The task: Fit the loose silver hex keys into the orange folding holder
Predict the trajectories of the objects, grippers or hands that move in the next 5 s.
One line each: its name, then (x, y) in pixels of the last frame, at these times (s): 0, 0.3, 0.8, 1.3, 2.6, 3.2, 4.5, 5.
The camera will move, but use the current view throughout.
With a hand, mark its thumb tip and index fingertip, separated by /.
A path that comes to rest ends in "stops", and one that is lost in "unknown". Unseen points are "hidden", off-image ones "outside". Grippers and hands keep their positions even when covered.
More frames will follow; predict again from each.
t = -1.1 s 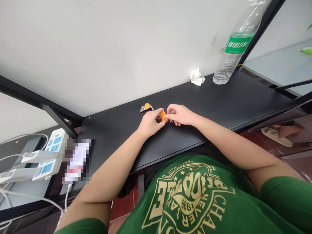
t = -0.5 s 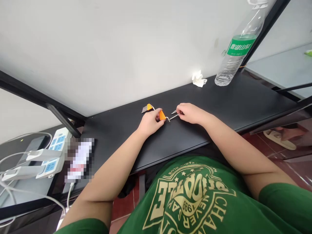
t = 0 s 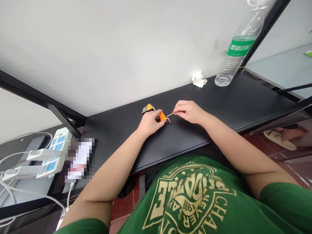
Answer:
right hand: (176, 113)/(174, 116) (176, 113)/(173, 117) (175, 114)/(172, 118) (178, 111)/(177, 113) (174, 116)/(170, 118) (171, 120)/(171, 117) (174, 118)/(175, 118) (173, 112)/(171, 116)

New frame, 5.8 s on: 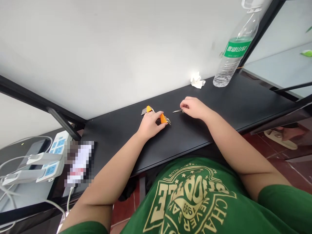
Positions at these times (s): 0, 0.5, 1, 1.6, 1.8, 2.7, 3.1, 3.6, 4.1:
silver hex key: (177, 111) (178, 112) (169, 116) (167, 118) hidden hidden hidden hidden hidden
thin silver hex key: hidden hidden hidden hidden hidden (179, 111) (171, 113) (168, 116) hidden
right hand: (182, 109)/(180, 110) (183, 113)/(183, 115) (176, 116)/(175, 118) (171, 116)/(169, 120) (169, 117)/(167, 117) (183, 112)/(183, 115) (178, 114)/(177, 115) (173, 114)/(170, 118) (171, 116)/(168, 120)

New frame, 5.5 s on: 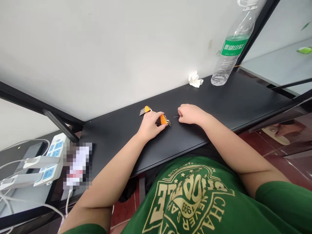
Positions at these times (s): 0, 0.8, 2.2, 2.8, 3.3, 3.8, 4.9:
orange hex key holder: (163, 120) (164, 120) (166, 120) (168, 122) (167, 121) (172, 108) (172, 100)
orange hex key holder: (147, 109) (147, 109) (147, 109) (147, 109) (147, 109) (146, 109) (161, 117)
thin silver hex key: (176, 117) (176, 117) (169, 113) hidden hidden hidden hidden
left hand: (165, 124)/(164, 114) (165, 124)/(165, 114) (168, 124)/(167, 114) (170, 124)/(168, 115) (169, 124)/(169, 114) (151, 114)/(146, 104) (163, 121)/(159, 113)
right hand: (182, 118)/(183, 118) (180, 121)/(182, 121) (169, 111)/(172, 112) (166, 115)/(171, 119) (164, 118)/(168, 120) (173, 107)/(173, 105) (164, 119)/(166, 121)

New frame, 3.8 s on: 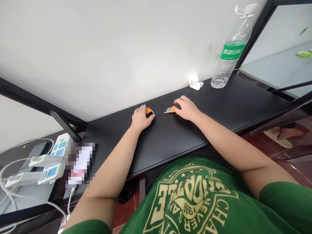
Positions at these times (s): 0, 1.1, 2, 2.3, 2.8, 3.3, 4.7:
orange hex key holder: (173, 110) (173, 102) stops
orange hex key holder: (148, 110) (163, 118) (163, 118) (159, 116) (156, 116) (157, 116) (165, 119)
left hand: (153, 115)/(147, 105) (164, 122)/(160, 114) (166, 123)/(161, 115) (163, 122)/(158, 114) (159, 121)/(155, 113) (160, 121)/(155, 114) (167, 125)/(164, 115)
right hand: (174, 109)/(174, 106) (165, 120)/(168, 121) (167, 120)/(171, 123) (167, 112)/(173, 117) (172, 113)/(178, 118) (176, 114)/(182, 117) (168, 116)/(173, 119)

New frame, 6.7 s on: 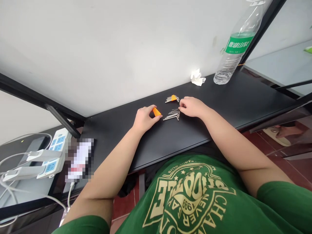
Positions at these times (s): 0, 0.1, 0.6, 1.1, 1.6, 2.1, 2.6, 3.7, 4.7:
orange hex key holder: (156, 112) (157, 112) (158, 113) (157, 113) (158, 114) stops
large silver hex key: hidden hidden hidden (167, 121) (168, 124) (167, 114) (167, 114) (168, 121) hidden
left hand: (161, 116)/(157, 109) (161, 116)/(158, 109) (162, 117)/(159, 110) (161, 117)/(158, 109) (161, 118)/(160, 110) (162, 118)/(161, 111) (162, 118)/(161, 111) (164, 121)/(163, 112) (162, 120)/(161, 112)
right hand: (180, 108)/(182, 109) (179, 110)/(178, 110) (176, 116)/(175, 117) (175, 120)/(175, 121) (175, 122)/(176, 122) (173, 112)/(172, 116) (175, 110)/(173, 114) (166, 118)/(168, 117) (175, 114)/(175, 115)

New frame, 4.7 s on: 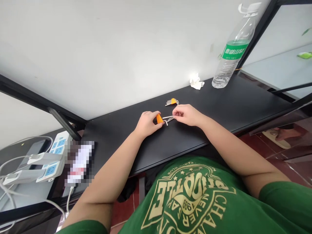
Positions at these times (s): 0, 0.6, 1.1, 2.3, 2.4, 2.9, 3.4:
right hand: (175, 117)/(175, 118) (164, 122)/(168, 122) (175, 119)/(174, 121) (173, 122)/(172, 123) (173, 120)/(172, 121) (171, 121)/(171, 121) (170, 118)/(172, 119)

